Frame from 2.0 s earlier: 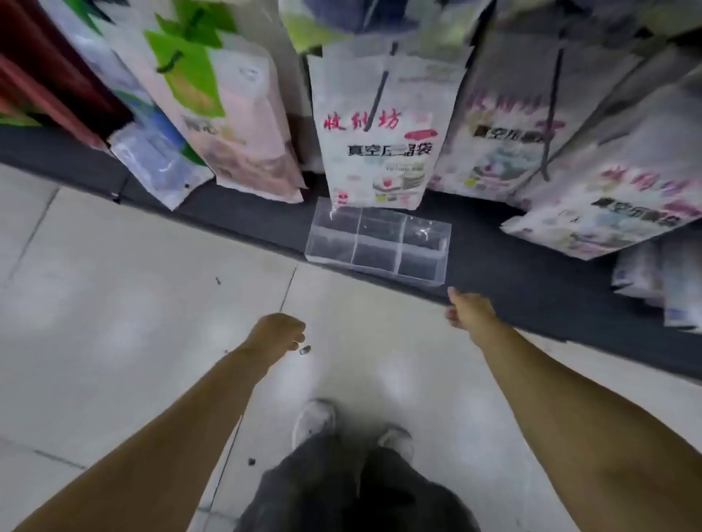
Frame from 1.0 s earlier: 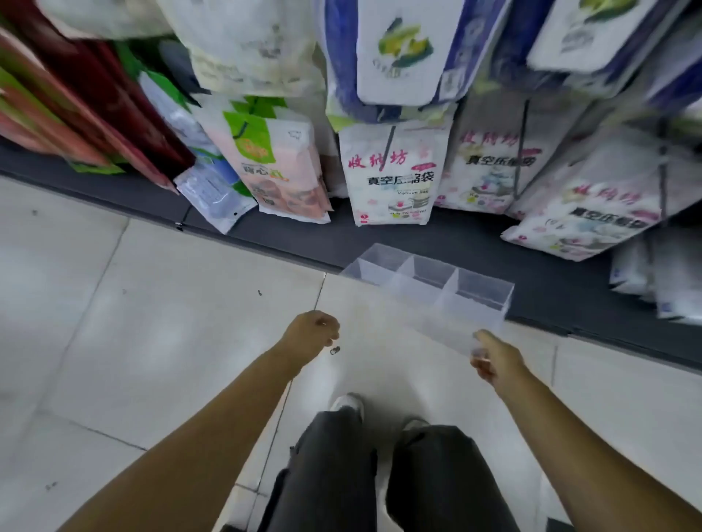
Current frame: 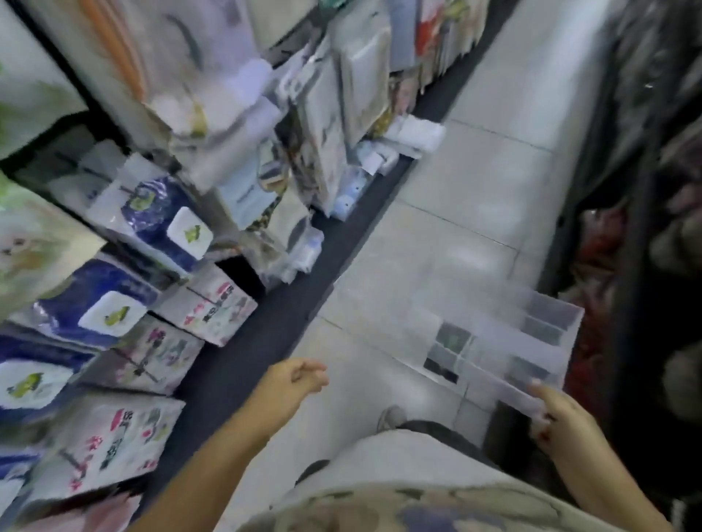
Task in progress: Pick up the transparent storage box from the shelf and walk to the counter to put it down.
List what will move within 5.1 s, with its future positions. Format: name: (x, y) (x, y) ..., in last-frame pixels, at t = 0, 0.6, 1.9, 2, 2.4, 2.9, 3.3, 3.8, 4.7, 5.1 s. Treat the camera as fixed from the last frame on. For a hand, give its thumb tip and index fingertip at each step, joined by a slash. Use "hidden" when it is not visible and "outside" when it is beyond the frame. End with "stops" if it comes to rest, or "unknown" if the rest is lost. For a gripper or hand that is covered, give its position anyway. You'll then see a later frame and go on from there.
clear plastic divided storage box: (494, 338) (572, 152) outside outside outside outside outside outside outside outside
left hand: (322, 377)/(327, 371) (397, 205)/(400, 203) outside outside outside outside outside outside outside outside
right hand: (527, 383)/(527, 392) (580, 196)/(572, 204) outside outside outside outside outside outside outside outside

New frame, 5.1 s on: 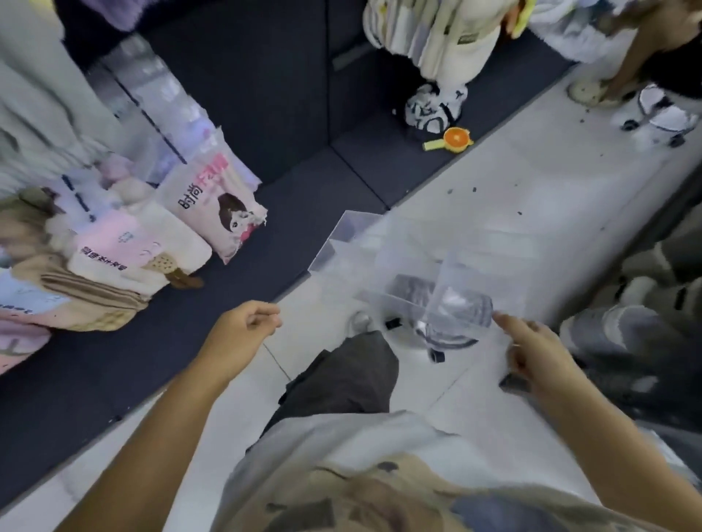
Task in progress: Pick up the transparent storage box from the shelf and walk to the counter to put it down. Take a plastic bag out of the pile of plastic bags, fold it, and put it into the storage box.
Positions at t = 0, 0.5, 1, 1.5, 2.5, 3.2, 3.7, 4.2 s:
clear plastic divided storage box: (415, 280) (388, 144) (348, 163) (324, 181) (331, 190) (313, 172) stops
left hand: (278, 319)/(283, 311) (315, 206)/(317, 201) (323, 206)/(327, 212) (341, 225)/(328, 226) (350, 232)/(334, 232) (343, 230)/(323, 225) (350, 231)/(343, 237) (366, 211)/(347, 214)
right hand: (491, 312)/(498, 329) (459, 152)/(462, 171) (387, 150)/(393, 157) (353, 171)/(358, 175) (342, 215)/(333, 196) (338, 204)/(335, 199) (364, 254)/(370, 253) (371, 163)/(367, 170)

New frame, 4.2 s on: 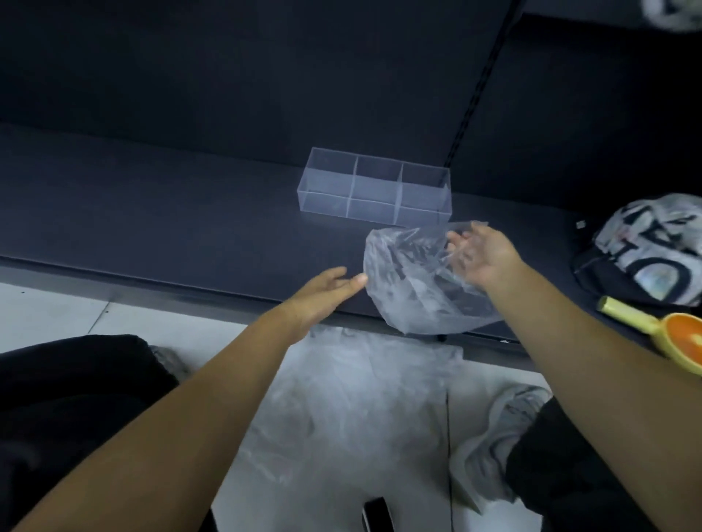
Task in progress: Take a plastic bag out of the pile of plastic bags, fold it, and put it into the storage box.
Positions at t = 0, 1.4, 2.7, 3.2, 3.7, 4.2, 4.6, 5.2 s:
translucent plastic bag: (422, 280) (369, 284) (346, 283) (339, 280) (336, 275) (334, 283) (338, 286) (374, 291)
left hand: (368, 275)/(348, 267) (369, 238)/(365, 241) (318, 226)/(326, 245) (290, 242)/(293, 253) (289, 248)/(291, 255) (262, 295)/(270, 312) (292, 309)/(291, 318) (290, 290)/(293, 300)
right hand: (472, 223)/(454, 229) (387, 230)/(383, 227) (395, 253)/(374, 256) (446, 247)/(462, 261) (480, 246)/(469, 239) (383, 345)/(381, 336) (412, 317)/(418, 327) (496, 305)/(500, 297)

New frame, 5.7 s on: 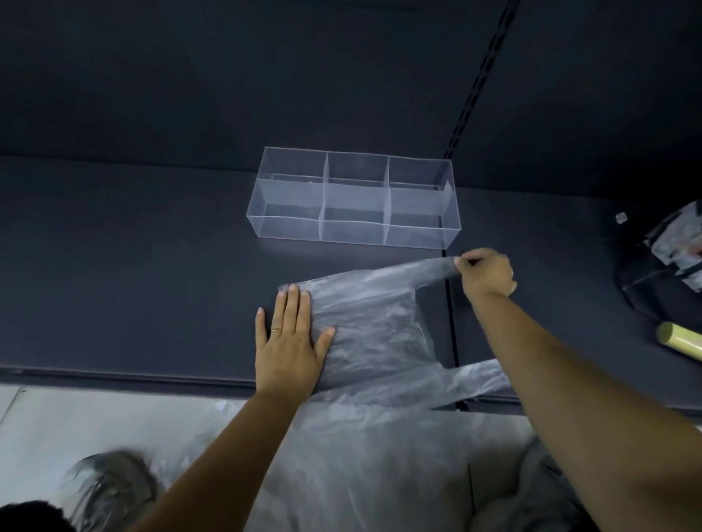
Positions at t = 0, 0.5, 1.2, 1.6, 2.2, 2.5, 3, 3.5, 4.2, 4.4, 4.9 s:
translucent plastic bag: (367, 338) (353, 331) (356, 329) (346, 334) (341, 312) (341, 298) (343, 295) (329, 292) (346, 293) (350, 299) (352, 322)
left hand: (331, 325)/(299, 288) (313, 300)/(292, 267) (316, 327)/(293, 289) (265, 409)/(301, 388) (253, 313)/(254, 318) (266, 277)/(266, 283) (317, 302)/(307, 267) (327, 322)/(302, 270) (357, 340)/(345, 294) (334, 337)/(341, 314) (321, 344)/(329, 344)
right hand: (459, 257)/(461, 258) (418, 274)/(409, 257) (454, 309)/(477, 276) (365, 412)/(361, 376) (460, 310)/(461, 315) (451, 271)/(452, 284) (455, 266)/(456, 274) (334, 287)/(347, 253) (388, 319)/(387, 321) (395, 323)/(394, 331) (392, 340)/(391, 341)

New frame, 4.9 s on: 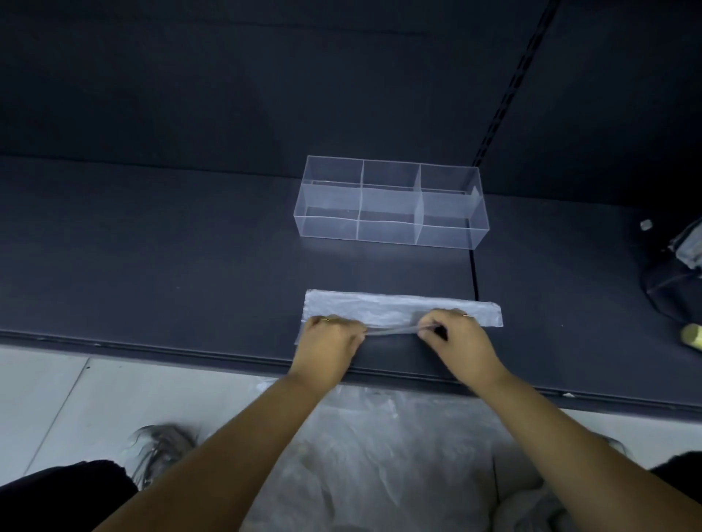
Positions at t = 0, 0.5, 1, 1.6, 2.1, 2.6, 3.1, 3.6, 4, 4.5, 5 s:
translucent plastic bag: (386, 314) (383, 305) (386, 309) (388, 311) (399, 310) (401, 322) (395, 324) (391, 325) (383, 320) (387, 322) (381, 324)
left hand: (357, 332)/(364, 334) (303, 293)/(306, 292) (377, 335)/(360, 295) (367, 353)/(353, 321) (386, 355)/(373, 309) (485, 346)/(483, 317) (404, 314)/(417, 314) (363, 288)/(368, 294) (436, 388)/(421, 337) (396, 330)/(400, 342) (355, 304)/(361, 304)
right hand: (422, 331)/(422, 332) (442, 310)/(435, 315) (439, 308)/(434, 312) (367, 328)/(375, 293) (481, 315)/(484, 308) (480, 331)/(484, 337) (424, 344)/(422, 345) (418, 341)/(422, 338) (418, 345)/(420, 340) (411, 344)/(405, 310) (399, 329)/(397, 327)

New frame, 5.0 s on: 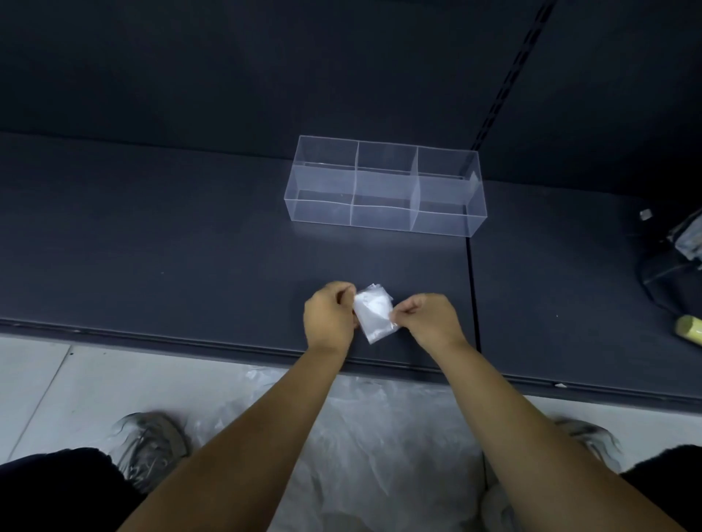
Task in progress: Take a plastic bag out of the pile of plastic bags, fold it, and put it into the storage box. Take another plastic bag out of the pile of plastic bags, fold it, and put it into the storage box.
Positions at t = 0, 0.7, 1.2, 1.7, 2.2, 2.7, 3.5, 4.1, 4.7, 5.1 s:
translucent plastic bag: (374, 313) (378, 313) (375, 313) (446, 209) (442, 214) (445, 220) stops
translucent plastic bag: hidden hidden hidden hidden hidden hidden (408, 362) (391, 366) (430, 376) (456, 385)
left hand: (347, 292)/(354, 292) (386, 333)/(360, 280) (387, 301)/(352, 275) (388, 217)/(386, 201) (392, 241)/(382, 197) (320, 344)/(299, 304) (380, 338)/(379, 342) (328, 300)/(332, 330) (410, 356)/(375, 295) (365, 335)/(366, 329)
right hand: (392, 318)/(391, 316) (401, 318)/(400, 319) (387, 313)/(396, 308) (460, 211)/(466, 213) (462, 204)/(470, 197) (364, 424)/(381, 416) (458, 268)/(425, 300) (487, 292)/(472, 311) (467, 315)/(449, 327) (534, 291)/(521, 319)

